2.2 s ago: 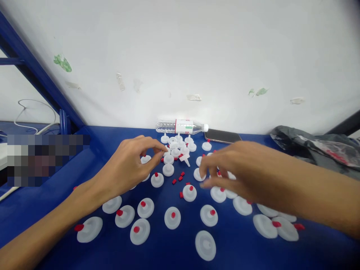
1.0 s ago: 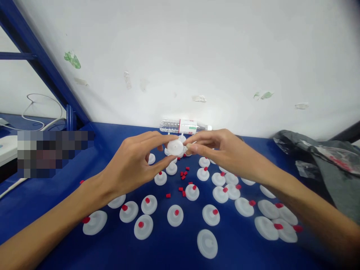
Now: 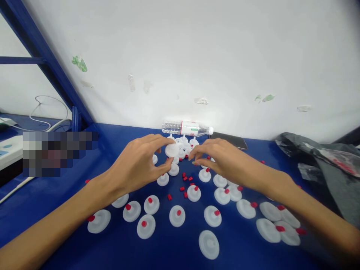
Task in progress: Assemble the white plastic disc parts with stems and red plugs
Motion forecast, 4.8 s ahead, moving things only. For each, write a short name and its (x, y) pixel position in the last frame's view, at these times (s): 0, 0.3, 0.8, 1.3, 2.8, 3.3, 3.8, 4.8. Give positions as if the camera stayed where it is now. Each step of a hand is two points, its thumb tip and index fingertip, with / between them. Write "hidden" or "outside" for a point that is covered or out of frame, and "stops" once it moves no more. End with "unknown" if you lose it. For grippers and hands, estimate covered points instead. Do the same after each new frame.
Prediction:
white plastic disc with stem: (172, 150) (175, 155) (176, 156) (183, 155) (197, 148) (212, 148) stops
small red plug: hidden (184, 152) (183, 153) hidden hidden (214, 143) stops
left hand: (170, 158)/(174, 146) (173, 161)/(177, 150) (175, 163)/(180, 152) (180, 169)/(183, 145) unknown
right hand: (196, 161)/(191, 163) (188, 152)/(185, 153) (186, 151)/(183, 152) (189, 157)/(180, 155) (202, 140)/(201, 150) unknown

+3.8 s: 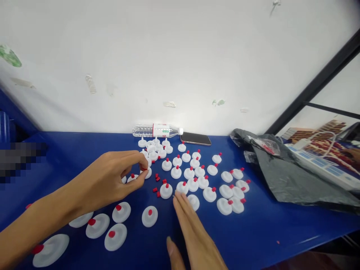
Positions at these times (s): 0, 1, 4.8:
left hand: (145, 172)/(144, 173) (141, 167)/(144, 168) (159, 222)/(165, 211)

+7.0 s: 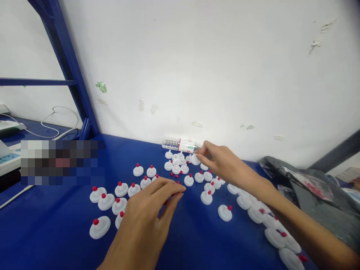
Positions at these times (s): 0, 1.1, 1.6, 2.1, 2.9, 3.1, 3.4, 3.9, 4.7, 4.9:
white plastic disc with stem: (195, 159) (206, 207) (201, 220) (203, 224) (206, 229) stops
white plastic disc with stem: hidden hidden hidden hidden (188, 206) (187, 210) (182, 207) (180, 199) (185, 206) (185, 214)
small red plug: hidden hidden (194, 220) (200, 222) (210, 225) stops
small red plug: hidden hidden hidden hidden hidden hidden hidden (201, 175) (191, 200) (192, 209)
left hand: (177, 190)/(188, 190) (190, 205)/(205, 208) (188, 219)/(204, 210) unknown
right hand: (199, 156)/(200, 159) (193, 215)/(203, 198) (207, 183)/(218, 186) (206, 158)/(205, 157) (192, 190)/(195, 198) (192, 155)/(193, 161) (186, 163)/(186, 157) (198, 182)/(200, 177) (189, 200)/(190, 202) (188, 209)/(186, 212)

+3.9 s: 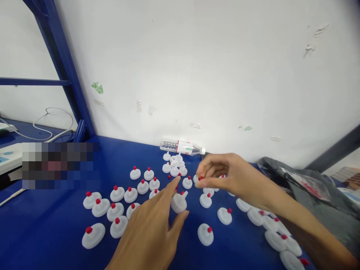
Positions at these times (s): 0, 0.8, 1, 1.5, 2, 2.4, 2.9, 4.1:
white plastic disc with stem: (179, 202) (185, 210) (185, 218) (194, 231) (210, 217) stops
white plastic disc with stem: hidden hidden hidden hidden hidden (183, 171) (174, 202) (173, 203)
small red plug: (201, 178) (192, 204) (194, 214) (205, 212) (214, 211) stops
left hand: (179, 206)/(176, 179) (184, 213)/(182, 178) (182, 222)/(184, 181) (176, 239)/(186, 194) (168, 227)/(175, 201) (167, 223)/(171, 201) (177, 208)/(179, 195) (171, 209)/(172, 200)
right hand: (197, 185)/(200, 179) (188, 204)/(189, 205) (187, 213)/(186, 217) (206, 236)/(201, 243) (197, 187)/(200, 184) (188, 166)/(187, 170) (180, 180)/(177, 190) (192, 187)/(189, 190)

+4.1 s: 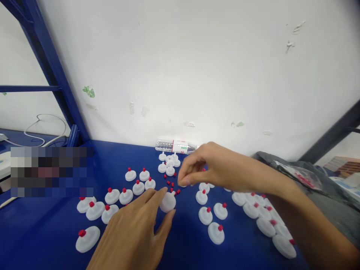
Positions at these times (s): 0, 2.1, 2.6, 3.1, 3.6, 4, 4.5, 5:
white plastic disc with stem: (168, 202) (216, 215) stops
white plastic disc with stem: hidden (177, 163) (164, 199) (164, 202) (160, 198) (158, 193) (163, 195) (176, 210)
small red plug: hidden hidden hidden hidden hidden (170, 170) (169, 184) (171, 185)
left hand: (165, 207)/(167, 199) (172, 220)/(172, 208) (171, 196)/(166, 192) (164, 204)/(173, 195) (160, 201)/(164, 182) (157, 192)/(149, 164) (161, 195)/(153, 166) (157, 195)/(160, 180)
right hand: (183, 183)/(181, 187) (179, 159)/(180, 160) (167, 195)/(169, 197) (176, 172)/(177, 172) (177, 169)/(174, 170) (171, 181)/(166, 175) (169, 193)/(172, 189) (180, 203)/(181, 199)

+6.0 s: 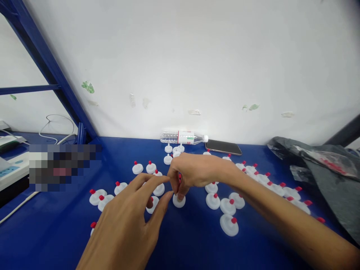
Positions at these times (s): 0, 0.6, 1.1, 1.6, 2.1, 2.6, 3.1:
white plastic disc with stem: hidden hidden hidden (183, 149) (180, 151) (161, 191) (168, 197)
small red plug: (180, 178) (176, 187) (172, 195) (172, 195) (172, 195) (172, 195) hidden
left hand: (168, 189)/(172, 183) (165, 191)/(172, 185) (167, 189)/(171, 182) (167, 188)/(170, 182) (167, 181)/(152, 153) (172, 184)/(175, 182) (171, 196)/(178, 186)
right hand: (177, 203)/(179, 197) (180, 199)/(178, 195) (170, 183)/(170, 175) (191, 150)/(182, 149) (184, 148)/(184, 150) (187, 173)/(183, 173) (189, 176)/(183, 180)

